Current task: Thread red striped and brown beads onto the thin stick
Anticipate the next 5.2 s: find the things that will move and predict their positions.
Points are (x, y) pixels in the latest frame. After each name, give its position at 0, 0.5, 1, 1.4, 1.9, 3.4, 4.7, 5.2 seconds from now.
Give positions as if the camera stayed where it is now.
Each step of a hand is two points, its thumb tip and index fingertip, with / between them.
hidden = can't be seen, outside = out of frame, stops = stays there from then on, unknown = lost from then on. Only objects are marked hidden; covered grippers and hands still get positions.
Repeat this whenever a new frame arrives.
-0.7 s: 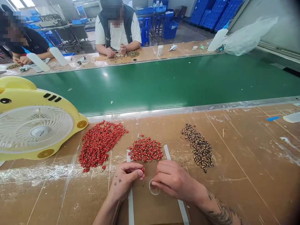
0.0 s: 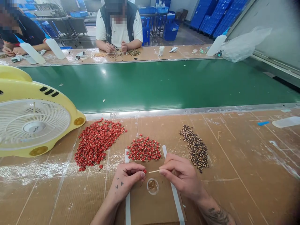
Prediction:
thin wooden stick: (155, 171) (151, 171) (152, 184) stops
left hand: (146, 173)/(146, 171) (146, 173)/(146, 171) (144, 172)/(144, 168) (145, 172)/(144, 169) (145, 174)/(144, 170) (142, 172)/(146, 173) (136, 159)/(139, 158) (104, 174)/(106, 171)
right hand: (162, 169)/(161, 174) (157, 169)/(162, 177) (169, 172)/(175, 175) (200, 166)/(196, 167) (199, 167)/(192, 169) (147, 171)/(144, 174) (167, 163)/(164, 165) (155, 182)/(155, 185)

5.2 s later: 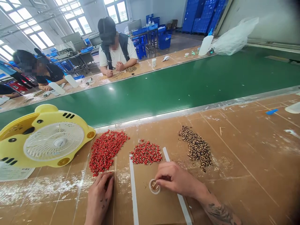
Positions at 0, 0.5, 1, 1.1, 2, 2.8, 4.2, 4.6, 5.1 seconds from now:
thin wooden stick: (155, 184) (155, 184) (154, 184) (155, 182) (156, 180) (153, 172) (154, 184) stops
brown striped bead: hidden hidden hidden hidden hidden hidden hidden (150, 166) (145, 170)
left hand: (113, 177)/(115, 175) (113, 177)/(116, 177) (118, 180)/(120, 178) (123, 181)/(124, 179) (148, 176)/(148, 173) (149, 174)/(149, 171) (147, 174)/(148, 171) (146, 174)/(145, 171) (145, 173)/(146, 171)
right hand: (156, 181)/(157, 184) (153, 185)/(156, 191) (156, 180)/(161, 188) (156, 180)/(160, 186) (158, 177)/(162, 182) (159, 168)/(164, 178) (181, 163)/(180, 167) (152, 167)/(150, 168) (146, 171)/(145, 173)

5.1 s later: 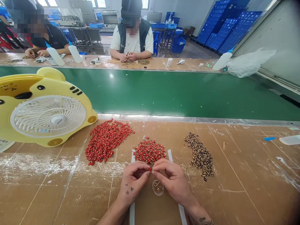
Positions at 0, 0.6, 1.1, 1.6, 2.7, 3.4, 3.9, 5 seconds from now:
thin wooden stick: (158, 185) (158, 185) (158, 185) (158, 185) (159, 184) (157, 186) (158, 184) (159, 175)
left hand: (149, 172)/(151, 171) (148, 172)/(152, 171) (150, 175)/(154, 177) (150, 169)/(153, 170) (111, 166)/(114, 163) (127, 167)/(129, 167) (150, 174)/(150, 173) (153, 177)/(153, 174)
right hand: (154, 171)/(152, 172) (154, 172)/(150, 174) (155, 174)/(153, 177) (156, 169)/(152, 171) (162, 184)/(157, 185) (161, 183)/(162, 189) (161, 182)/(163, 188) (166, 173)/(166, 178)

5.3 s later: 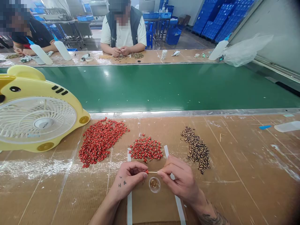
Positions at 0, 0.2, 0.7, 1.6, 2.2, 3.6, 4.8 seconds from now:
thin wooden stick: (153, 172) (158, 178) (155, 183) stops
red striped bead: (147, 172) (147, 171) (147, 171) (146, 171) (145, 169) (146, 160) hidden
brown striped bead: hidden hidden hidden (171, 161) (151, 168) (147, 160) hidden
left hand: (148, 175)/(147, 172) (148, 174)/(147, 172) (149, 175)/(147, 171) (148, 174)/(146, 170) (146, 171)/(146, 169) (142, 163)/(145, 162) (108, 163)/(111, 160)
right hand: (161, 171)/(162, 177) (164, 175)/(167, 182) (195, 158)/(189, 158) (175, 161)/(173, 160) (153, 168)/(153, 170) (152, 162)/(147, 162) (157, 183)/(158, 190)

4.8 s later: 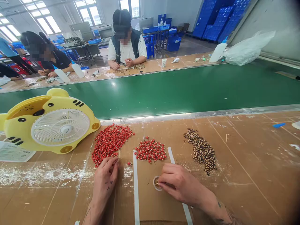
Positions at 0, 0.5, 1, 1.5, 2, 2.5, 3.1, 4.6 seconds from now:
thin wooden stick: (158, 183) (157, 182) (158, 181) (158, 183) (159, 179) (159, 170) (158, 169) (159, 180)
red striped bead: (129, 164) (135, 164) (142, 165) (150, 166) (151, 170) (151, 171) (151, 170) (150, 168)
left hand: (116, 163)/(119, 161) (131, 164)/(134, 165) (129, 163)/(132, 167) (150, 168)/(150, 167) (151, 171)/(152, 170) (151, 172)/(152, 171) (151, 172)/(152, 170) (151, 169)/(150, 167)
right hand: (160, 181)/(162, 188) (161, 180)/(163, 185) (161, 178)/(164, 185) (162, 177)/(165, 185) (162, 177)/(166, 185) (167, 169)/(168, 175) (164, 167)/(168, 175) (192, 158)/(185, 159)

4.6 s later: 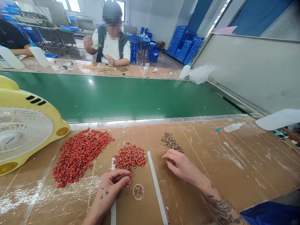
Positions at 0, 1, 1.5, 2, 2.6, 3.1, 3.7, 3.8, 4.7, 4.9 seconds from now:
thin wooden stick: (139, 190) (139, 190) (139, 190) (139, 190) (139, 190) (138, 191) (138, 192) (138, 189) (137, 178) (136, 177)
red striped bead: (130, 178) (131, 178) (133, 178) (132, 171) hidden hidden hidden hidden hidden hidden
brown striped bead: hidden (132, 178) (133, 178) (133, 171) hidden hidden hidden hidden hidden hidden
left hand: (131, 178)/(131, 175) (129, 179)/(133, 179) (131, 181)/(130, 185) (131, 177)/(132, 171) (92, 170)/(97, 170) (127, 174)/(127, 173) (129, 176)/(129, 173) (129, 175)/(129, 173) (131, 179)/(131, 178) (132, 180)/(131, 178)
right hand: (168, 160)/(163, 162) (133, 179)/(132, 182) (135, 179)/(133, 182) (136, 171)/(134, 174) (148, 158)/(145, 161) (140, 189)/(140, 191) (142, 190)/(147, 197) (142, 189)/(147, 196) (144, 178)/(142, 181) (142, 177)/(141, 181)

